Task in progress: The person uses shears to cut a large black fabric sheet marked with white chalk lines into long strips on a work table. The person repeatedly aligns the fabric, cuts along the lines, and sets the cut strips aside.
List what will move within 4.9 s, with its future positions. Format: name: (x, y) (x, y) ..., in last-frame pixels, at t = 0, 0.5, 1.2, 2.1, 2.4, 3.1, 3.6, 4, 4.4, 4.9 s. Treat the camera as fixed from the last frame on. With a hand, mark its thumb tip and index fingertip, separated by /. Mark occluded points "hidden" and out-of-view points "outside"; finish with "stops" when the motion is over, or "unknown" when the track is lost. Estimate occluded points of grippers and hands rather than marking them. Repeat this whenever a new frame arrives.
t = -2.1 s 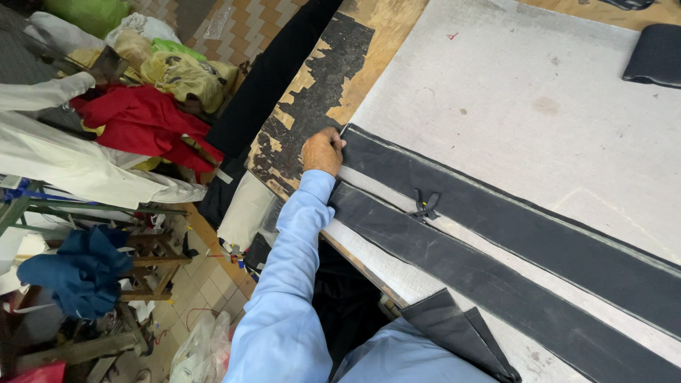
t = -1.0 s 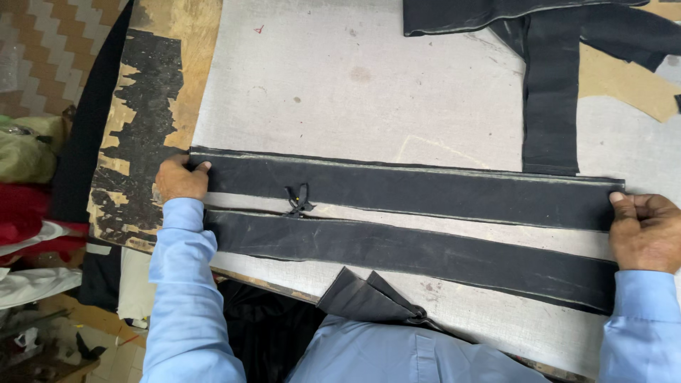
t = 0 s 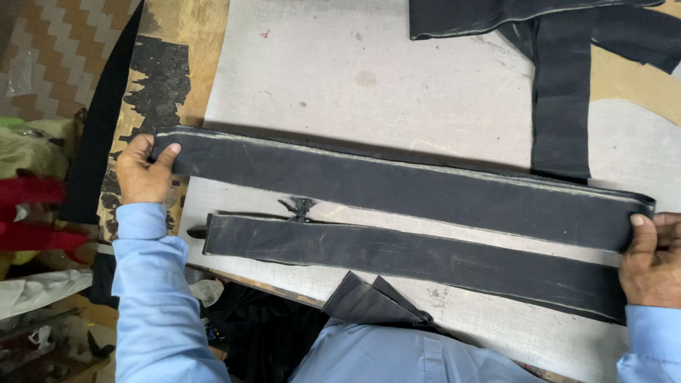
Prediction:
long black fabric strip with chalk line: (399, 191) (400, 192) (386, 191) (386, 191) (410, 185) (391, 185) (403, 191) (408, 205) (412, 199) (403, 201)
long black fabric strip: (415, 256) (415, 256) (457, 282) (489, 127) outside (581, 3) stops
brass-handled tailor's shears: (289, 220) (289, 220) (289, 220) (289, 220) (289, 220) (289, 220) (289, 220) (289, 220) (289, 220) (269, 227)
left hand: (180, 150)/(174, 145) (199, 148)/(185, 140) (369, 275)/(383, 227) (276, 203)/(252, 184) (226, 157)/(184, 146) (199, 156)/(191, 153) (189, 154)/(173, 144) (182, 172)/(170, 163) (216, 168)/(198, 157) (265, 246)/(257, 215)
right hand: (637, 226)/(641, 231) (619, 226)/(630, 236) (626, 318)/(651, 309) (523, 172)/(529, 138) (542, 187)/(558, 173) (603, 221)/(619, 221) (624, 227)/(630, 233) (644, 242)/(642, 251) (634, 245)/(642, 249) (521, 258)/(569, 211)

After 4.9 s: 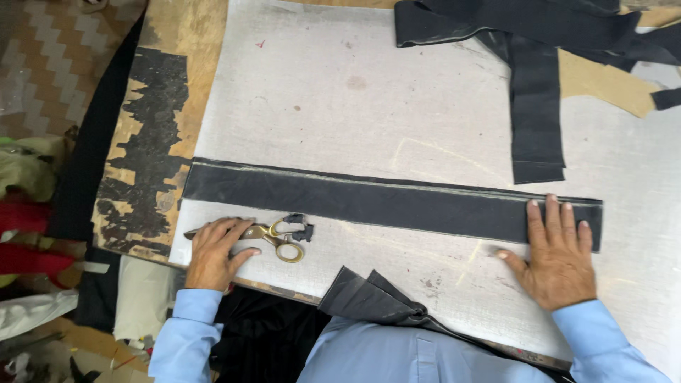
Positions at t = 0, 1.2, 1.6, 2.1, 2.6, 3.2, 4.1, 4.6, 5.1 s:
long black fabric strip with chalk line: (388, 202) (388, 202) (388, 202) (409, 206) (413, 206) (413, 205) (420, 199) (415, 201) (408, 201)
brass-handled tailor's shears: (261, 231) (532, 290) outside outside outside outside (655, 235) (649, 237) (641, 232)
left hand: (257, 253)/(248, 222) (537, 290)/(546, 278) (660, 290)/(630, 246) (656, 271)/(648, 244) (663, 264)/(654, 238) (657, 262)/(650, 236) (663, 269)/(657, 235) (621, 255)/(576, 219) (512, 226)/(443, 192)
right hand: (501, 252)/(541, 205) (546, 338)/(550, 316) outside outside outside outside outside outside (680, 274)/outside

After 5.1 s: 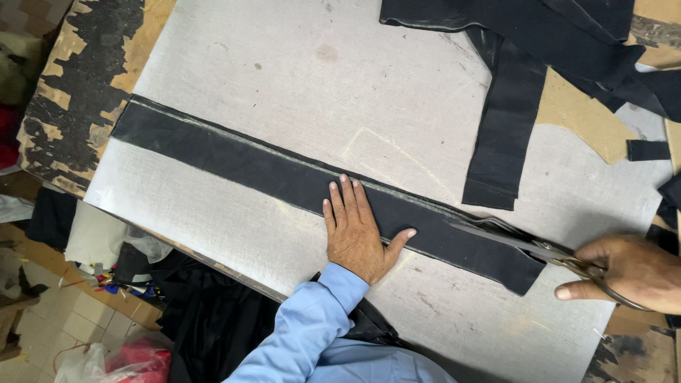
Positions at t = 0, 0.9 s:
brass-handled tailor's shears: (548, 252) (523, 248)
right hand: (563, 300)/(588, 291) (535, 290)/(557, 280)

